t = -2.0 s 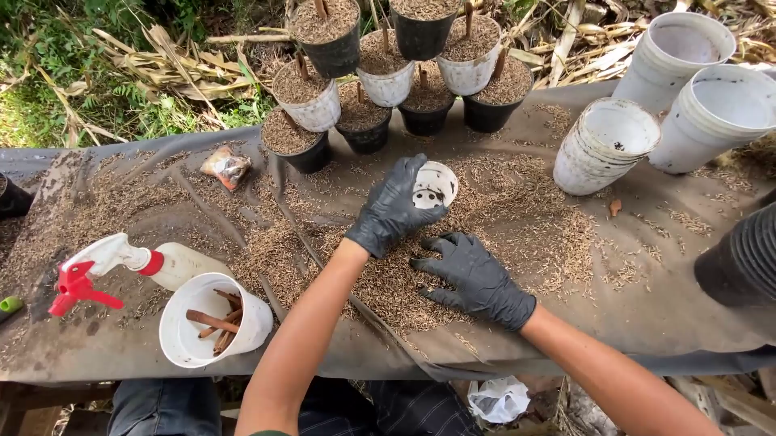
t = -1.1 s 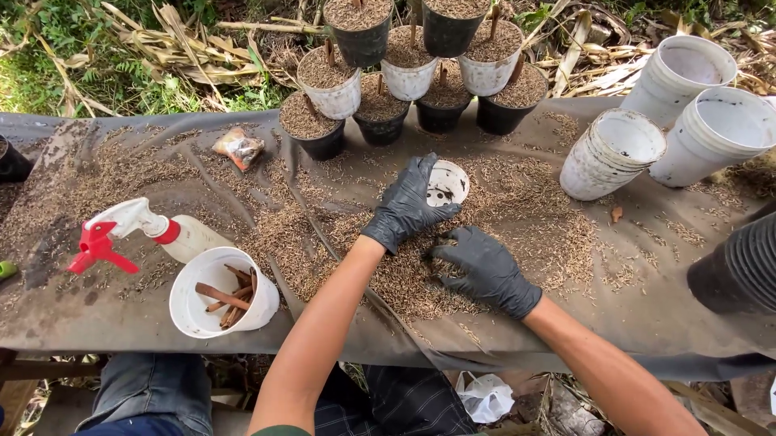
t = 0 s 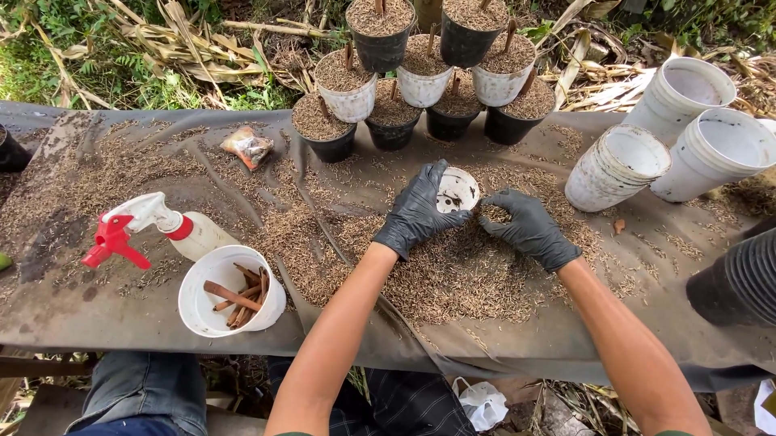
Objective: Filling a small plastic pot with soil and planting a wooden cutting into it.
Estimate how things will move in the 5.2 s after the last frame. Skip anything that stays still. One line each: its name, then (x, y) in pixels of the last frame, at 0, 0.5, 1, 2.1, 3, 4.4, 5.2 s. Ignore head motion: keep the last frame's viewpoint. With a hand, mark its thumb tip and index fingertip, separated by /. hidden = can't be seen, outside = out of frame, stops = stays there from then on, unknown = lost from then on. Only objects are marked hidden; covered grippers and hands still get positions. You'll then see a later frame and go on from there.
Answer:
small white plastic pot: (456, 193) (456, 191) (450, 187) (448, 187) (446, 185) (418, 156) (390, 156)
left hand: (474, 211)/(448, 157) (471, 216)/(447, 158) (466, 217)/(429, 145) (472, 200)/(441, 147) (465, 187)/(431, 143) (439, 180)/(391, 110) (407, 174)/(361, 112)
right hand: (479, 222)/(479, 204) (463, 173)/(470, 151) (433, 177)/(437, 161) (432, 183)/(433, 172) (435, 192)/(430, 178) (474, 176)/(467, 159) (413, 229)/(411, 224)

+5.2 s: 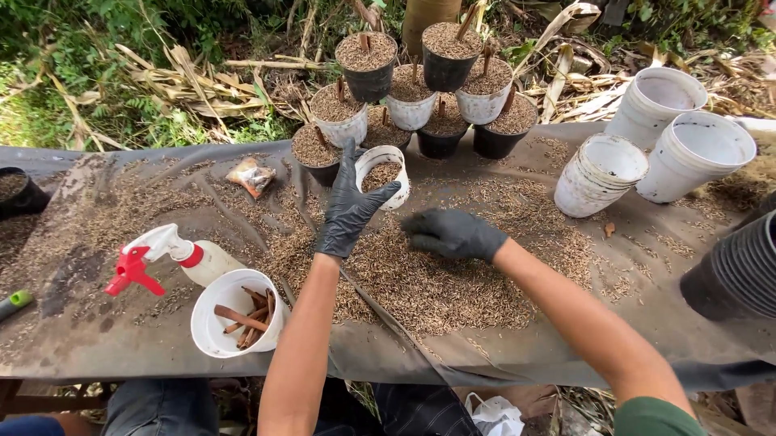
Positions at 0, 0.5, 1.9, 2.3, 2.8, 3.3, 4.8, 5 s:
small white plastic pot: (382, 177) (434, 195) (453, 214) (459, 205) (452, 209) (451, 210) (446, 215) (446, 215)
left hand: (399, 193)/(352, 139) (451, 214)/(409, 155) (470, 233)/(431, 170) (494, 216)/(432, 153) (487, 226)/(419, 160) (480, 223)/(427, 166) (258, 307)/(255, 288) (300, 319)/(281, 313)
right hand: (409, 243)/(407, 238) (477, 266)/(466, 229) (481, 202)/(484, 192) (449, 160)/(446, 163) (449, 170)/(444, 173) (448, 175)/(446, 169) (497, 199)/(489, 194) (493, 205)/(486, 197)

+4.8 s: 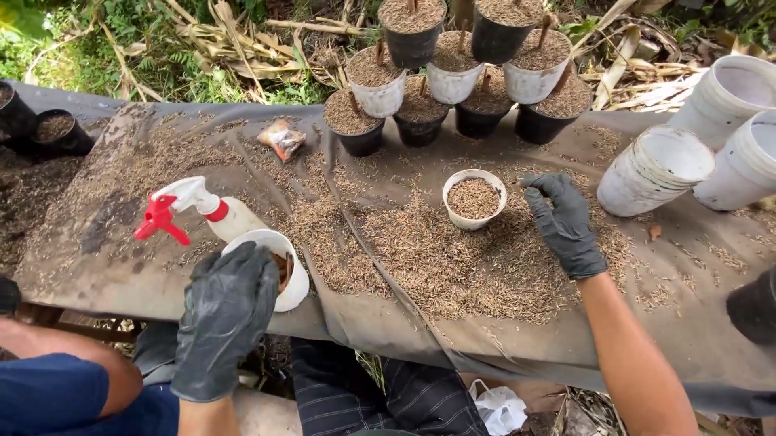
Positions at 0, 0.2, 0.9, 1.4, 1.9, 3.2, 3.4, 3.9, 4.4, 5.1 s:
brown wooden cutting: hidden hidden (269, 279) (279, 270) (274, 286) (484, 188) (485, 190) hidden hidden hidden
left hand: (270, 270)/(269, 251) (311, 287)/(293, 279) (278, 295)/(269, 291) (259, 300)/(270, 289) (261, 296)/(277, 277) (483, 176)/(477, 181) (483, 174)/(482, 180) (489, 197)/(492, 189) (476, 181)/(496, 155) (466, 207)/(476, 138)
right hand: (531, 190)/(522, 183) (526, 196)/(518, 186) (515, 206)/(509, 195) (513, 208)/(513, 202) (511, 206)/(511, 203) (505, 208)/(508, 205) (506, 211)/(507, 208) (503, 215)/(504, 210) (500, 212)/(504, 204) (467, 193)/(478, 184)

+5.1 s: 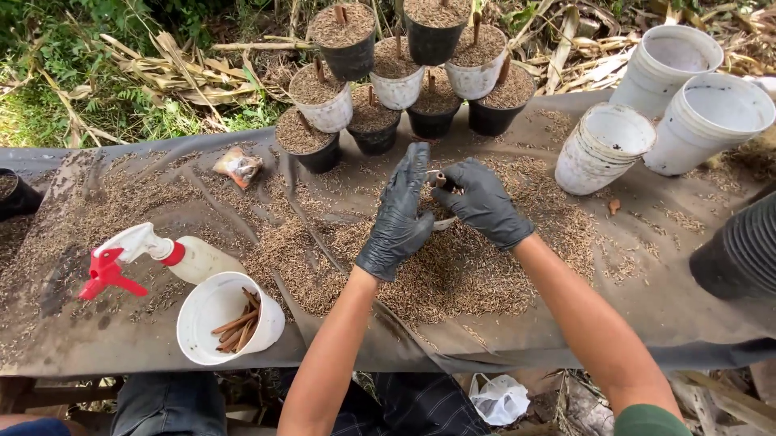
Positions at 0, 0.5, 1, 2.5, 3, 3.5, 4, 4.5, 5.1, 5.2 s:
left hand: (430, 212)/(428, 142) (456, 220)/(427, 160) (454, 218)/(420, 157) (437, 233)/(428, 193) (446, 227)/(437, 180) (436, 230)/(426, 200) (452, 229)/(437, 205) (436, 232)/(428, 210) (450, 224)/(441, 176) (442, 228)/(433, 182)
right hand: (430, 196)/(440, 186) (435, 200)/(442, 195) (429, 200)/(432, 194) (452, 225)/(452, 189) (441, 230)/(436, 196) (449, 228)/(448, 201) (449, 224)/(448, 214) (452, 229)/(454, 207) (449, 229)/(446, 200) (450, 230)/(447, 197)

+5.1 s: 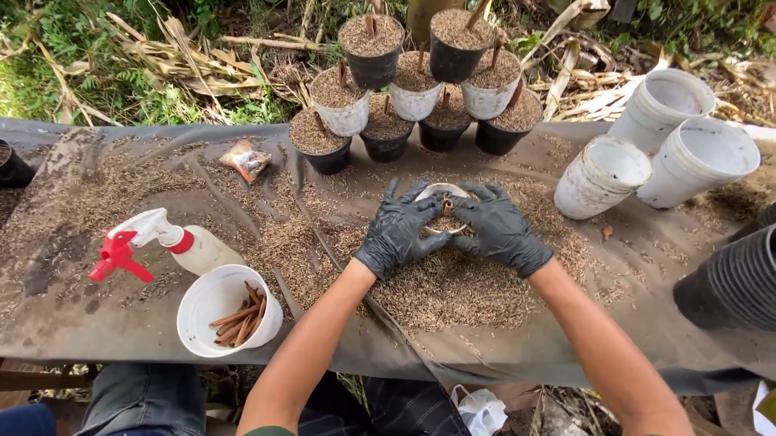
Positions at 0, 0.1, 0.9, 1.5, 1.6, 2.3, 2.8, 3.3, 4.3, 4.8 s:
left hand: (458, 236)/(451, 190) (450, 240)/(443, 195) (447, 237)/(442, 215) (446, 244)/(446, 213) (449, 246)/(450, 212) (461, 235)/(444, 213) (450, 236)/(444, 228) (434, 244)/(437, 237) (443, 206)/(428, 185) (445, 227)/(440, 203)
right hand: (452, 241)/(452, 213) (453, 243)/(452, 211) (447, 244)/(442, 226) (454, 241)/(457, 221) (455, 240)/(457, 223) (456, 237)/(461, 210) (459, 238)/(454, 215) (448, 241)/(454, 233) (453, 243)/(443, 206) (452, 243)/(448, 207)

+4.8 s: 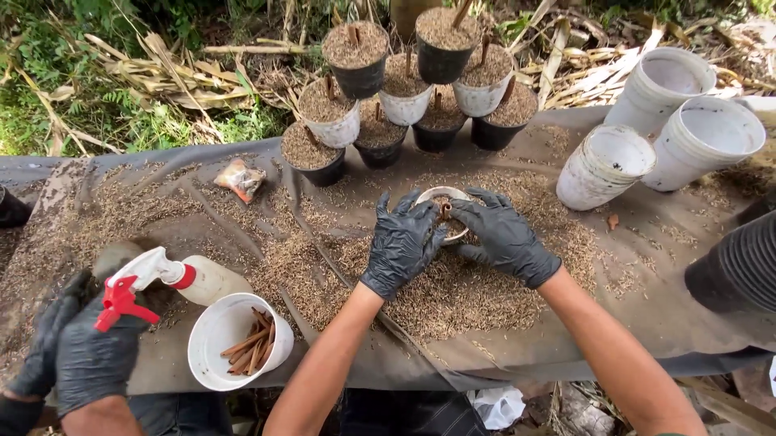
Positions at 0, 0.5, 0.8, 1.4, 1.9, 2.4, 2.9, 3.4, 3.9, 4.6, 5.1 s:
left hand: (447, 235)/(441, 210) (454, 236)/(442, 203) (452, 255)/(441, 209) (456, 245)/(441, 215) (449, 249)/(437, 217) (461, 243)/(451, 200) (443, 238)/(433, 218) (441, 239)/(433, 232) (445, 247)/(438, 238) (462, 245)/(446, 214) (450, 252)/(434, 238)
right hand: (455, 248)/(449, 211) (457, 249)/(444, 209) (464, 243)/(455, 222) (454, 246)/(453, 228) (457, 248)/(456, 228) (459, 254)/(450, 214) (457, 248)/(454, 220) (462, 241)/(458, 229) (452, 245)/(453, 237) (450, 248)/(453, 235) (451, 241)/(460, 236)

